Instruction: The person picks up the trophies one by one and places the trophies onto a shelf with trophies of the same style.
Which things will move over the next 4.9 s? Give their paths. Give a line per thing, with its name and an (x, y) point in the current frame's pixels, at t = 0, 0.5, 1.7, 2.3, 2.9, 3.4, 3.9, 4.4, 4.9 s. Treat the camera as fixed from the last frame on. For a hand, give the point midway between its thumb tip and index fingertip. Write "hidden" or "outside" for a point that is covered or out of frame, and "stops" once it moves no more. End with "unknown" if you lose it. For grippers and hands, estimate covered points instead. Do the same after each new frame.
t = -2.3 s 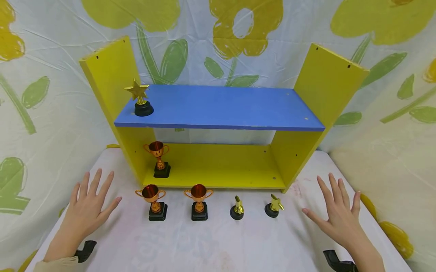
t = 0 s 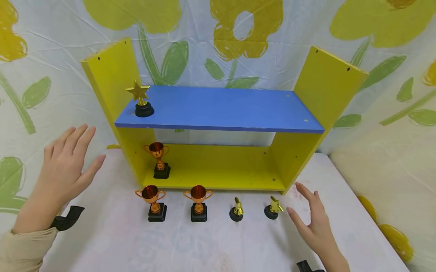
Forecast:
left hand: (104, 144) (103, 129) (95, 67) (105, 56) (108, 56) stops
right hand: (300, 198) (293, 200) (288, 203) stops

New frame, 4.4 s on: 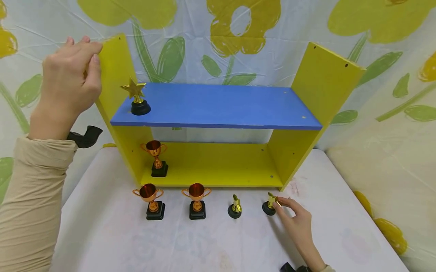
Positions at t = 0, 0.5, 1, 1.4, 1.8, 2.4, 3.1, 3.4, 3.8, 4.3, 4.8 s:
gold star trophy: (270, 204) (271, 205) (271, 206) (273, 204) (273, 205) (273, 202) (272, 198) (270, 197) (269, 193) (267, 189) (264, 184)
right hand: (283, 201) (284, 202) (286, 202) (289, 201) (290, 199) (288, 197) (286, 193) (286, 192) (285, 189) (284, 184) (280, 177)

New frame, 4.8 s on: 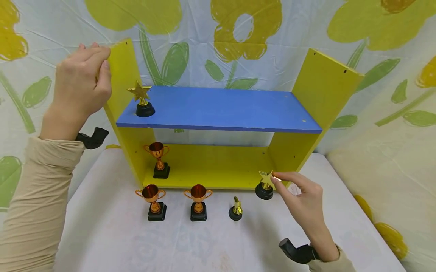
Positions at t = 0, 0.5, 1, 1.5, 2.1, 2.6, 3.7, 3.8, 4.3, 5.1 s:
gold star trophy: (265, 185) (260, 175) (258, 161) (253, 148) (243, 132) (232, 118) (222, 104) stops
right hand: (281, 179) (276, 167) (272, 153) (268, 137) (255, 121) (244, 106) (235, 91) (235, 91) (235, 89) (255, 88)

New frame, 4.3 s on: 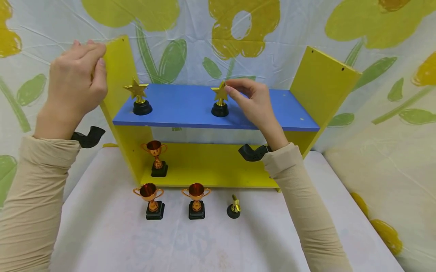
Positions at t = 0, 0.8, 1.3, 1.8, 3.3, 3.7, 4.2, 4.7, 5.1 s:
right hand: (233, 87) (253, 86) (263, 108) (265, 135) (254, 194) (247, 201) (244, 204) stops

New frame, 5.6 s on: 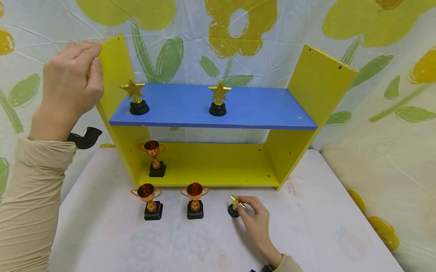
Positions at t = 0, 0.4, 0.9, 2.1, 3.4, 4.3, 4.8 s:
gold star trophy: (234, 206) (235, 207) (237, 206) (246, 202) (256, 194) (260, 186) (264, 181)
right hand: (245, 202) (246, 202) (248, 200) (256, 195) (268, 185) (273, 176) (277, 172)

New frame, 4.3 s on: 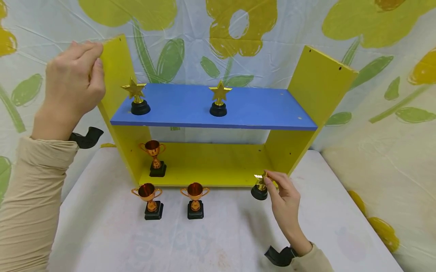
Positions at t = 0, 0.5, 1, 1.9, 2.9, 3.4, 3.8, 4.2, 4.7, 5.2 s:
gold star trophy: (260, 186) (264, 181) (269, 176) (274, 164) (282, 149) (288, 140) (294, 129) (297, 118) (294, 108) (291, 103)
right hand: (273, 176) (277, 172) (282, 166) (288, 153) (298, 137) (304, 125) (311, 113) (314, 102) (310, 91) (306, 86)

